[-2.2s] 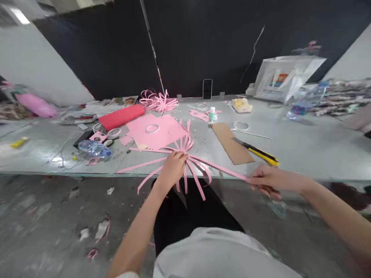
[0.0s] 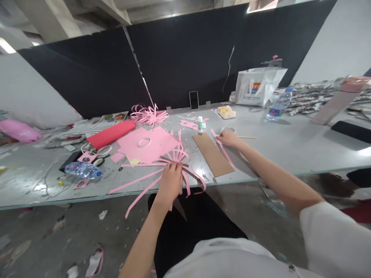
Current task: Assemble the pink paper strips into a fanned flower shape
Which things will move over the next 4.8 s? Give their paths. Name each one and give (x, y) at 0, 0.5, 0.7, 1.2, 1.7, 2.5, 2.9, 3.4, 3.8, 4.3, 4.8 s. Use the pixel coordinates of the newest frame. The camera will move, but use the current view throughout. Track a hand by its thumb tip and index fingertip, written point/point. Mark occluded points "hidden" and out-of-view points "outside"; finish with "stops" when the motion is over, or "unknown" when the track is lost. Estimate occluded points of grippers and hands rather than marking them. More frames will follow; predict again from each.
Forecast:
single pink paper strip: (223, 150) (226, 149) (226, 149) (214, 136) (212, 135) (210, 147) (202, 147) (211, 142) (215, 137) (219, 134) (214, 127)
left hand: (179, 173)/(183, 164) (182, 177)/(189, 165) (186, 178)/(191, 166) (184, 181)/(195, 169) (181, 167)/(184, 168) (189, 167)/(184, 168) (189, 169)/(184, 165) (192, 170)/(187, 163) (191, 172)/(187, 164) (191, 171)/(187, 164) (187, 177)/(189, 165)
right hand: (216, 137)/(220, 140) (212, 134)/(217, 134) (213, 134)/(217, 135) (212, 135)/(216, 137) (212, 135)/(215, 137) (194, 146)/(195, 147) (189, 153)/(193, 153) (205, 145)/(208, 146) (210, 139)/(214, 140) (212, 132)/(217, 132) (209, 119)/(215, 120)

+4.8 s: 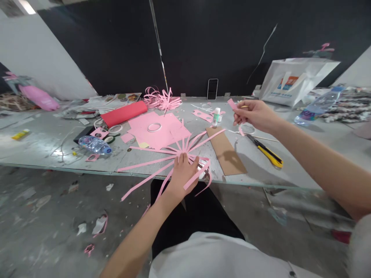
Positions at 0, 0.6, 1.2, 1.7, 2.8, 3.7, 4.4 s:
single pink paper strip: (238, 120) (214, 159) (207, 140) (200, 151) stops
right hand: (232, 110)/(237, 113) (215, 163)/(219, 164) (220, 130)/(220, 132) (201, 152)/(198, 152) (200, 152)/(196, 152) (201, 152)/(197, 154) (200, 155)/(197, 155)

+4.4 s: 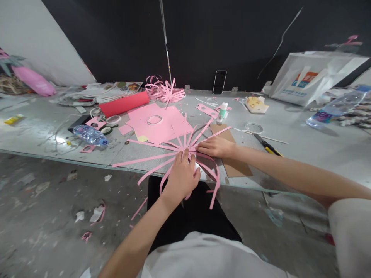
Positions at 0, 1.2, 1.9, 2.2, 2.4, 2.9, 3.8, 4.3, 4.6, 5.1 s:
single pink paper strip: (203, 150) (203, 150) (212, 148) (213, 148) (214, 148) (220, 148) stops
left hand: (197, 167)/(195, 155) (198, 167)/(194, 154) (197, 165)/(194, 153) (196, 163)/(195, 153) (197, 164)/(195, 153) (198, 163)/(195, 153) (193, 159)/(194, 157) (188, 158)/(192, 160) (188, 151)/(192, 154) (182, 157)/(189, 153)
right hand: (202, 153)/(199, 153) (213, 150)/(205, 150) (239, 147)/(225, 142) (242, 148)/(228, 143) (246, 148)/(232, 144) unknown

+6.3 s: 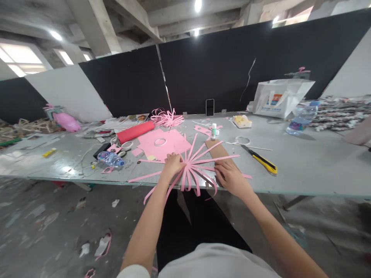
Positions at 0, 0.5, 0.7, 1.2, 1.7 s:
left hand: (184, 164)/(181, 163) (184, 163)/(185, 162) (184, 167)/(187, 164) (181, 172)/(189, 166) (181, 174)/(188, 165)

